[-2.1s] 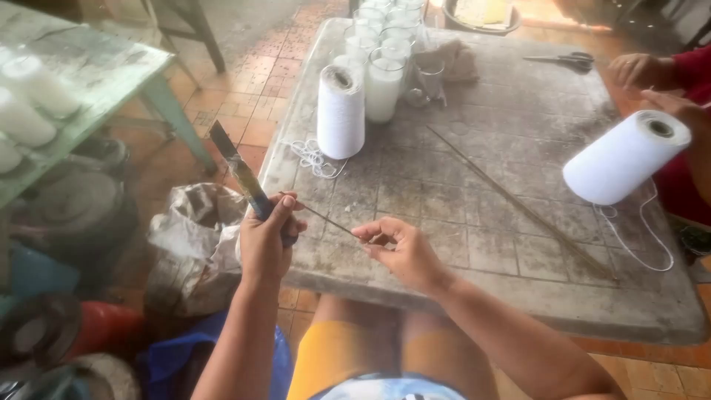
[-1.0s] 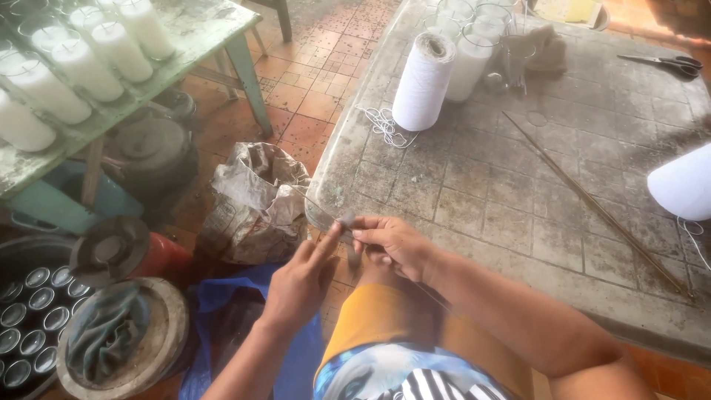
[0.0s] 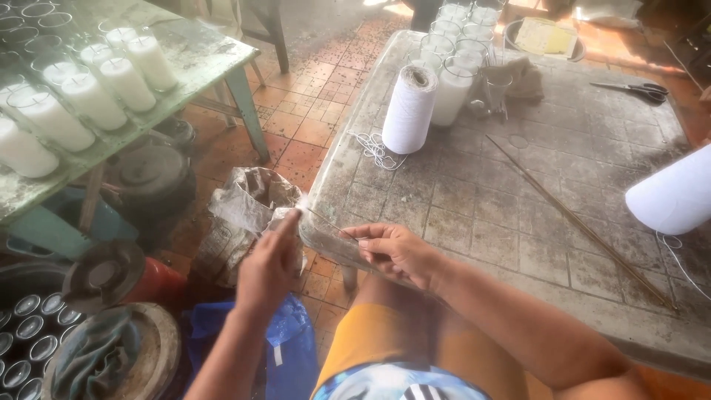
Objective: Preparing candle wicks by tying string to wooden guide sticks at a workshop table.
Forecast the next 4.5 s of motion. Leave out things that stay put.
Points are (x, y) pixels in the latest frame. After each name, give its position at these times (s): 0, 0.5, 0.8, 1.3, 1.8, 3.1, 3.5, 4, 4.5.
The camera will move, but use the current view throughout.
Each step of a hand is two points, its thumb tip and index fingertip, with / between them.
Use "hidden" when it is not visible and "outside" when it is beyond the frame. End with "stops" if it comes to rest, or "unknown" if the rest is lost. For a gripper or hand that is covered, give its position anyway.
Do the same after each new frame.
blue-handled utility knife: (297, 213) (292, 210) (328, 240) (363, 238) (358, 235) (357, 231) (361, 229) (268, 185) (359, 230)
thin wooden stick: (389, 262) (389, 260) (409, 260) stops
left hand: (290, 245)/(295, 213) (287, 238)/(293, 211) (320, 264)/(326, 239) (350, 264)/(360, 234) (345, 261)/(356, 230) (346, 258)/(353, 230) (346, 256)/(358, 228) (263, 214)/(265, 185) (345, 256)/(356, 226)
right hand: (362, 245)/(343, 234) (366, 246)/(344, 232) (379, 231)/(362, 216) (375, 233)/(358, 222) (379, 238)/(361, 224) (377, 231)/(361, 221) (379, 234)/(366, 225) (384, 236)/(364, 226) (377, 234)/(366, 221)

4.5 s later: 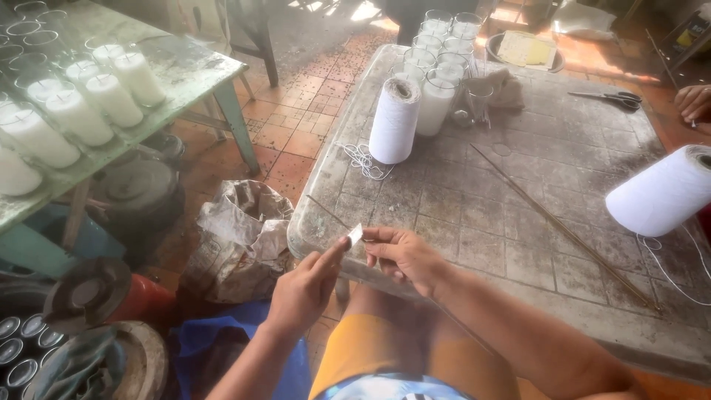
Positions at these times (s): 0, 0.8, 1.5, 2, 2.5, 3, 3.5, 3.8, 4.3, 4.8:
blue-handled utility knife: (348, 242) (256, 207) (354, 236) (356, 232) (315, 203) (332, 219) (269, 202) (296, 218) (371, 241) (373, 234)
thin wooden stick: (398, 267) (406, 266) (407, 267) (407, 269) (411, 266) (410, 270) (410, 253) (410, 251) (413, 271) (418, 271)
left hand: (334, 269)/(345, 238) (259, 226)/(253, 197) (338, 262)/(350, 232) (340, 256)/(354, 229) (309, 230)/(313, 201) (319, 245)/(330, 217) (271, 221)/(265, 192) (298, 234)/(298, 202) (354, 266)/(369, 237) (354, 255)/(370, 229)
right hand: (366, 245)/(355, 232) (378, 250)/(364, 236) (377, 244)/(360, 230) (374, 239)/(361, 225) (377, 239)/(364, 226) (375, 244)/(362, 228) (384, 241)/(370, 225) (383, 236)/(369, 220) (382, 240)/(363, 225) (388, 240)/(368, 224)

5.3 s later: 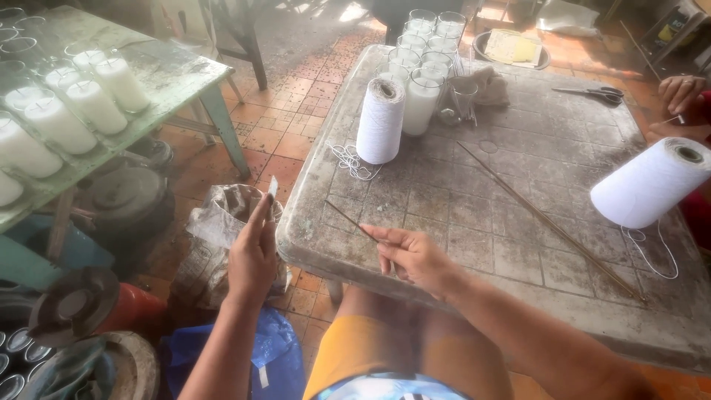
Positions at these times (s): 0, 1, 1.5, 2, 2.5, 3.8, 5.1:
blue-handled utility knife: (270, 202) (324, 223) (350, 230) (361, 230) (309, 219) (301, 216) (286, 226)
thin wooden stick: (409, 266) (428, 293) (423, 293) (418, 282) (423, 286) (405, 280) (430, 297)
left hand: (271, 225)/(266, 195) (318, 247)/(323, 218) (338, 256)/(349, 229) (345, 249)/(359, 226) (303, 245)/(307, 218) (328, 227)/(314, 196) (296, 236)/(285, 239)
right hand: (381, 245)/(364, 227) (385, 252)/(366, 237) (379, 245)/(362, 232) (376, 238)/(359, 228) (387, 246)/(368, 229) (379, 261)/(358, 246) (375, 253)/(358, 241)

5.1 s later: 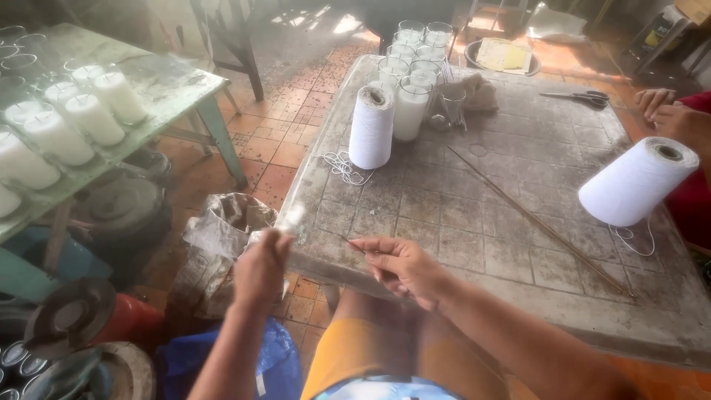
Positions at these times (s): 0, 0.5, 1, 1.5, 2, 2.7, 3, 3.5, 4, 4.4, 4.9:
blue-handled utility knife: (282, 231) (261, 222) (322, 245) (310, 237) (354, 228) (367, 222) stops
thin wooden stick: (422, 296) (428, 293) (462, 152) (451, 184) (543, 172) (540, 254) (534, 275) (531, 275) (525, 269) (524, 201) hidden
white wick string: (343, 167) (343, 167) (343, 167) (343, 167) (343, 167) (343, 167) (349, 158) (360, 153) (381, 159) (417, 186) (422, 172)
left hand: (291, 240)/(281, 244) (269, 231)/(263, 239) (342, 251)/(352, 255) (337, 244)/(341, 234) (410, 228)/(405, 197) (341, 157)/(340, 158) (361, 177)/(358, 178) (366, 121)/(368, 118) (413, 78)/(413, 82) (434, 119)/(437, 126) (436, 123)/(448, 129)
right hand: (367, 254)/(351, 242) (368, 259)/(347, 249) (500, 108)/(504, 85) (535, 140)/(545, 126) (597, 139)/(658, 118) (470, 231)/(456, 215) (457, 256)/(445, 239) (453, 252)/(443, 237) (477, 225)/(465, 226) (466, 162)/(465, 153) (491, 161)/(491, 160)

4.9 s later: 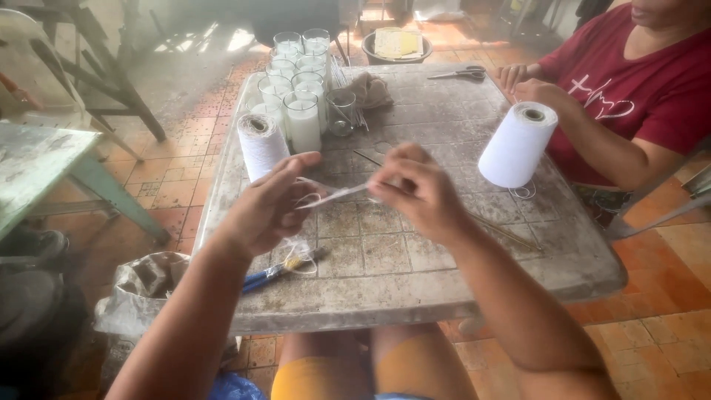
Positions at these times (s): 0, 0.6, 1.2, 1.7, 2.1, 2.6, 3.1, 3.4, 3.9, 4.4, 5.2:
blue-handled utility knife: (283, 268) (283, 268) (283, 262) (315, 155) (325, 155) stops
thin wooden stick: hidden hidden hidden hidden hidden hidden hidden hidden (440, 191) (425, 196) (427, 193)
white wick string: (311, 211) (232, 266) (306, 332) (332, 243) (356, 216) (295, 223) (293, 225) (295, 224) (288, 216) (326, 218) (281, 208)
left hand: (301, 164)/(322, 163) (121, 256)/(135, 229) (281, 280)/(267, 273) (321, 135)/(324, 142) (271, 119)/(267, 136) (179, 257)/(182, 260) (181, 305)/(188, 309) (183, 248)/(188, 254) (397, 192)/(380, 141) (335, 187)/(334, 189) (347, 178)/(348, 179)
right hand: (371, 187)/(370, 186) (689, 256)/(694, 251) outside (681, 274)/(685, 269) (570, 259)/(571, 256) (494, 264)/(493, 260) (480, 271)/(479, 263) (480, 258)/(483, 253) (375, 175)/(377, 170) (363, 180)/(365, 178) (365, 177)/(366, 176)

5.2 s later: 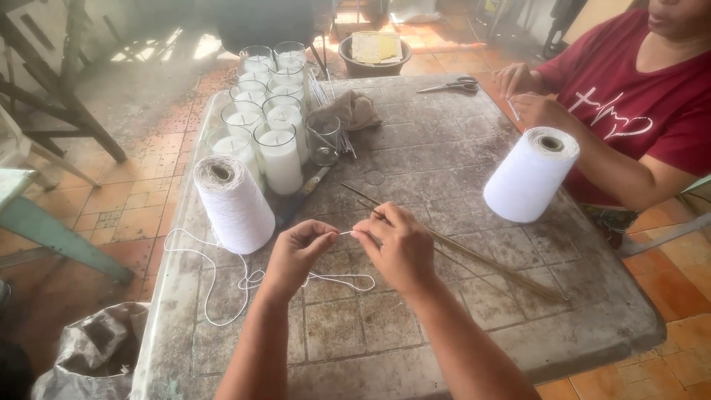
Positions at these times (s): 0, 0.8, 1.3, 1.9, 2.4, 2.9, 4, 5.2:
thin wooden stick: (438, 251) (439, 251) (435, 255) (549, 232) (518, 258) (446, 322) outside outside
white wick string: (256, 279) (257, 277) (252, 281) (246, 289) (243, 288) (253, 317) (278, 365) (275, 380)
left hand: (337, 235)/(338, 233) (341, 236)/(340, 231) (352, 237)/(351, 239) (331, 231)/(329, 236) (353, 269)/(354, 271) (310, 366)/(315, 363) outside outside
right hand: (359, 232)/(360, 231) (361, 231)/(362, 230) (356, 235)/(356, 233) outside (665, 257)/(698, 225) (538, 349)/(573, 311) outside outside

